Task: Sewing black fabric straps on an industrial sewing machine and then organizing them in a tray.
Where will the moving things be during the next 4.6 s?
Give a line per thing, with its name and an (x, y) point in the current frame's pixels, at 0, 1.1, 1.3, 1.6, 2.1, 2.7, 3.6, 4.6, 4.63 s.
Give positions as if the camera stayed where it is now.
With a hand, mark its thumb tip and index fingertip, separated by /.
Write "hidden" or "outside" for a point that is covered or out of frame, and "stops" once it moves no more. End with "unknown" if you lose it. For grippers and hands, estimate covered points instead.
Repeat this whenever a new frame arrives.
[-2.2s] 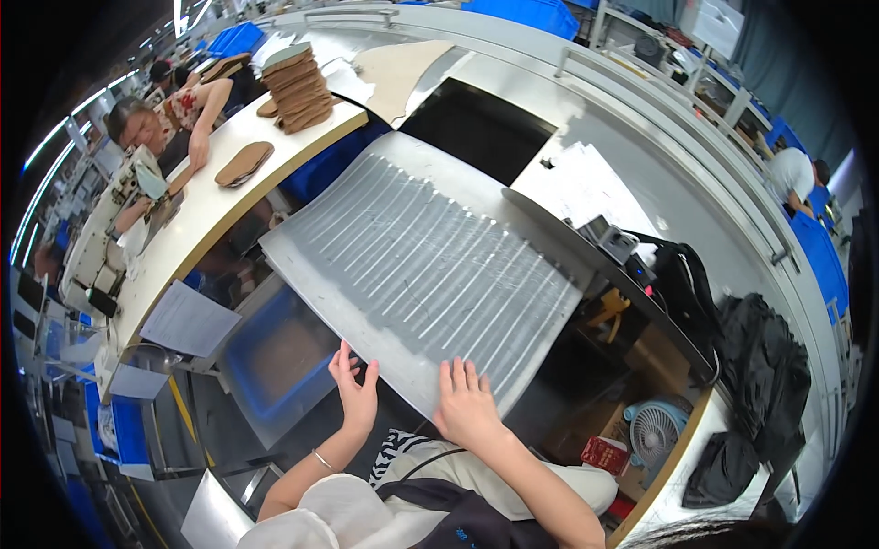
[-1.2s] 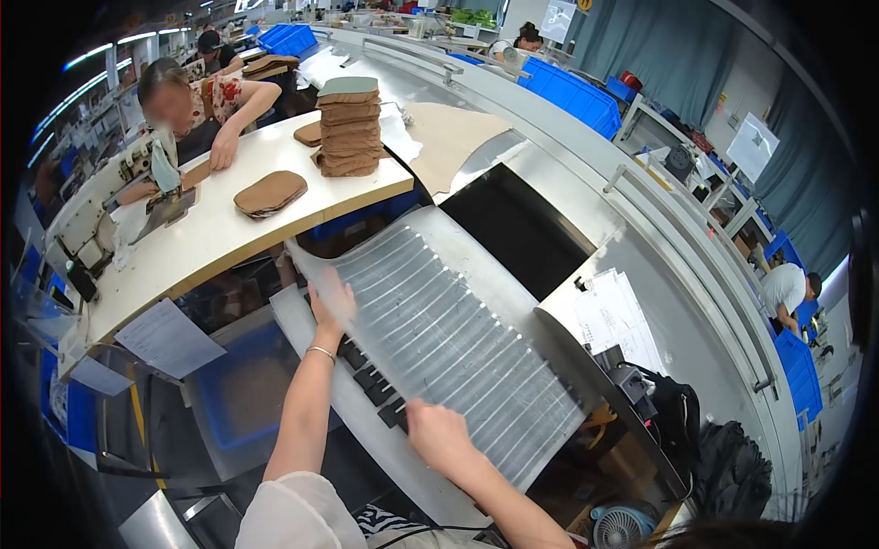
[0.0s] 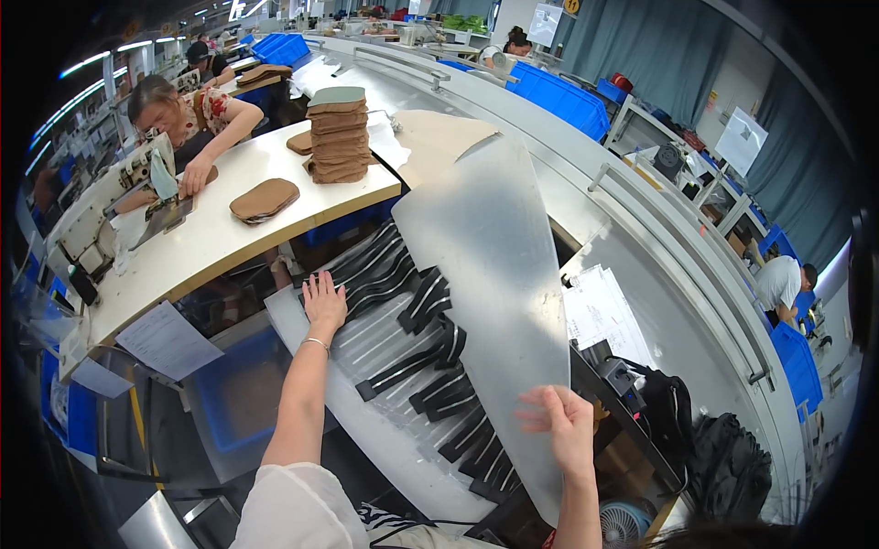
translucent plastic cover sheet: (497, 295) (506, 295) (514, 293) (522, 292) (534, 289) (595, 312) (610, 295) (686, 333) (686, 334)
bunch of black zipper straps: (446, 384) (446, 384) (446, 384) (446, 384) (446, 384) (476, 375) (451, 379) (443, 373) (444, 375)
left hand: (341, 288)/(325, 272) (376, 319)/(378, 309) (365, 327)/(367, 318) (416, 248)/(410, 238) (449, 324)/(439, 305) (451, 359)/(448, 335) (461, 395)/(465, 377) (436, 401)/(440, 389) (428, 400)/(431, 388)

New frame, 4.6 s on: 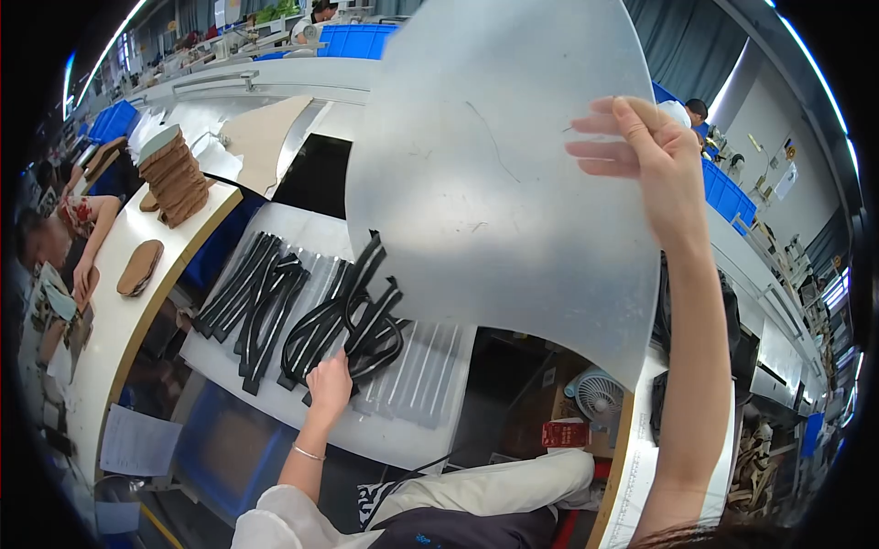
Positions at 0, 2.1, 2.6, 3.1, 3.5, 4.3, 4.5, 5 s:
translucent plastic cover sheet: (501, 178) (104, 321) (135, 492) (187, 468) (232, 463) stops
right hand: (620, 104)/(587, 111) (492, 446)/(483, 402) (559, 410)/(552, 393) (553, 424)/(545, 413) (529, 460)/(522, 451) (447, 417)/(450, 413) (436, 416)/(439, 407) (400, 428)/(406, 414)

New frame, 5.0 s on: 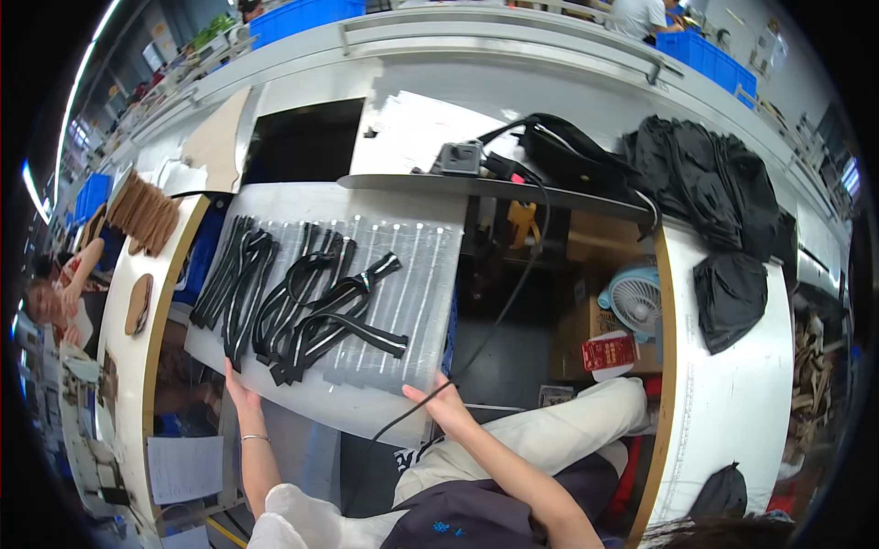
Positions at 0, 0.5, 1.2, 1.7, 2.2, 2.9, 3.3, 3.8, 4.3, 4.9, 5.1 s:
plastic sheet tray layered with zippers: (330, 302) (310, 297) (322, 301) (334, 305) (334, 301) (334, 304) (329, 301) (324, 304) (321, 301) (323, 301) (328, 297)
left hand: (228, 359)/(238, 349) (224, 354)/(233, 344) (232, 368)/(245, 350) (235, 375)/(249, 356) (233, 377)/(249, 354) (241, 375)/(257, 355) (240, 372)/(254, 354) (240, 375)/(253, 358) (247, 374)/(264, 355) (232, 390)/(247, 380) (232, 372)/(220, 366)
right hand: (406, 386)/(414, 368) (403, 368)/(408, 350) (412, 352)/(407, 347) (408, 386)/(408, 377) (415, 378)/(412, 371) (426, 362)/(422, 356) (432, 361)/(434, 345) (427, 362)/(436, 342) (429, 360)/(430, 335) (449, 373)/(442, 369) (492, 396)/(481, 394)

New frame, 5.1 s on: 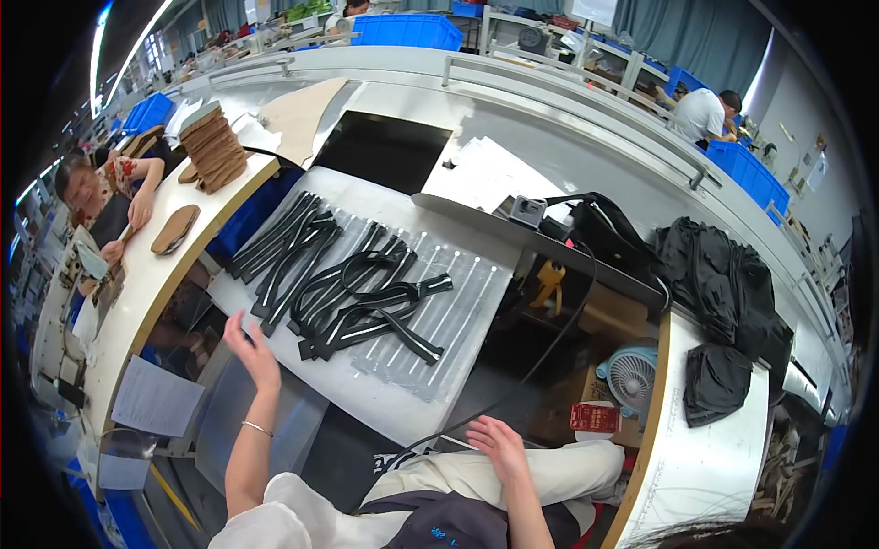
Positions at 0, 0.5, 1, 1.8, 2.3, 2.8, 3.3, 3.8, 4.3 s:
bunch of black zipper straps: (360, 302) (374, 290) (374, 291) (507, 351) (467, 350) (516, 319) (518, 311) (511, 331) (558, 294)
left hand: (255, 326)/(245, 316) (382, 317)/(396, 312) (360, 283)/(373, 273) (412, 329)/(408, 323) (395, 290)/(396, 287) (410, 322)/(412, 307) (353, 233)/(349, 234) (472, 348)/(467, 320) (417, 288)/(410, 283)
right hand: (491, 422)/(479, 419) (529, 482)/(517, 474) (479, 460)/(468, 442) (529, 296)/(498, 297) (467, 301)/(437, 313) (525, 286)/(496, 301) (493, 283)/(472, 297) (516, 286)/(481, 295) (551, 265)/(532, 281)

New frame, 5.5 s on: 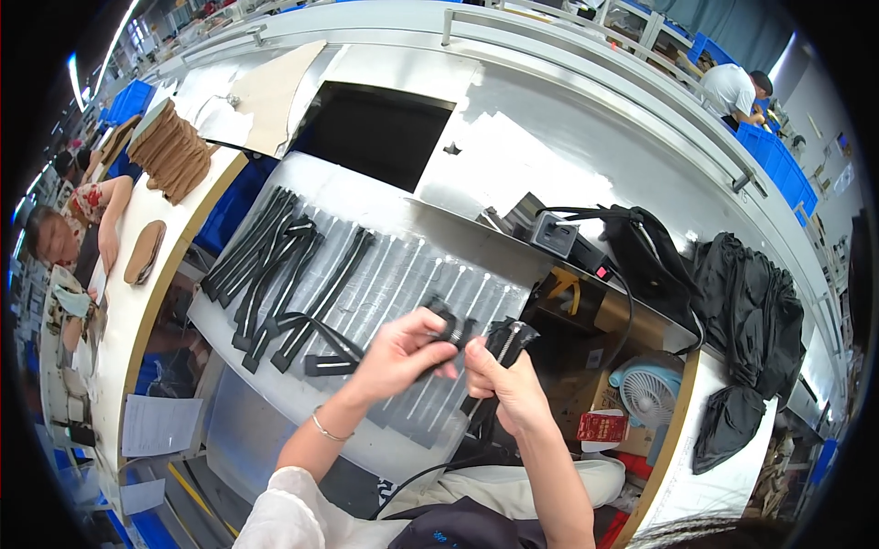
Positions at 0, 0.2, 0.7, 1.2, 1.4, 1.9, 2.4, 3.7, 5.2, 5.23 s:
bunch of black zipper straps: (494, 368) (491, 360) (529, 374) (526, 369) (527, 382) (600, 380) (550, 399) (535, 394) (554, 384) (572, 389)
left hand: (446, 348)/(447, 339) (454, 368)/(460, 364) (430, 323)/(434, 331) (498, 379)/(506, 373) (460, 385)/(465, 363) (392, 394)/(393, 385) (467, 390)/(476, 385) (346, 279)/(346, 279) (431, 350)/(430, 337) (430, 349)/(428, 337)
right hand: (470, 341)/(457, 341) (474, 341)/(466, 338) (510, 363)/(487, 368) (488, 387)/(500, 332) (541, 360)/(515, 350) (600, 345)/(579, 358) (553, 370)/(534, 358) (569, 363)/(540, 385) (556, 365)/(542, 360) (580, 373)/(565, 371)

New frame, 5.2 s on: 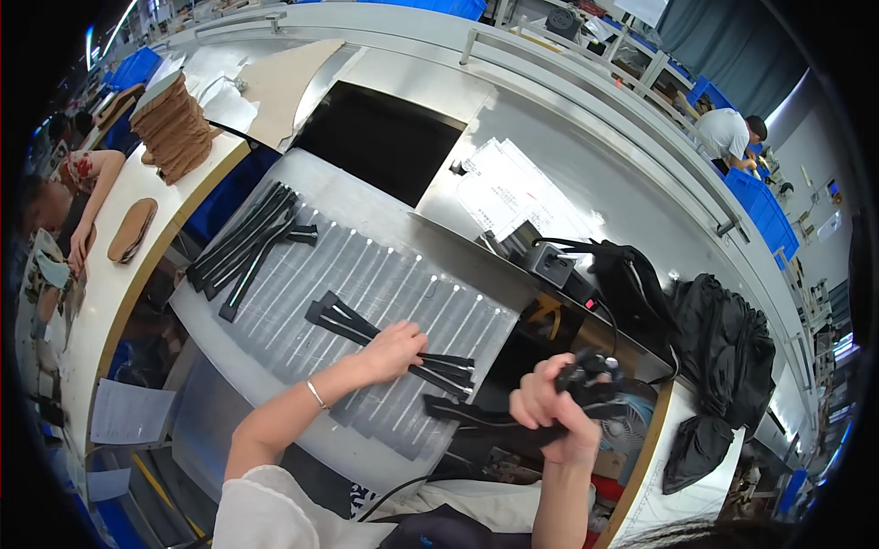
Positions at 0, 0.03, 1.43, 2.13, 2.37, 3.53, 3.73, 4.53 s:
bunch of black zipper straps: (556, 405) (574, 410) (542, 401) (474, 374) (503, 364) (502, 379) (501, 380) (531, 373)
left hand: (420, 364)/(420, 351) (418, 363)/(418, 351) (308, 236)/(306, 226) (406, 352)/(426, 296) (447, 391)/(474, 333) (471, 388)/(481, 375) (460, 379)/(479, 369) (469, 379)/(491, 362)
right hand: (560, 388)/(546, 383) (582, 396)/(568, 393) (552, 384)/(533, 376) (455, 347)/(441, 339) (496, 345)/(489, 357) (485, 373)/(493, 356) (497, 374)/(502, 352) (513, 358)/(515, 335)

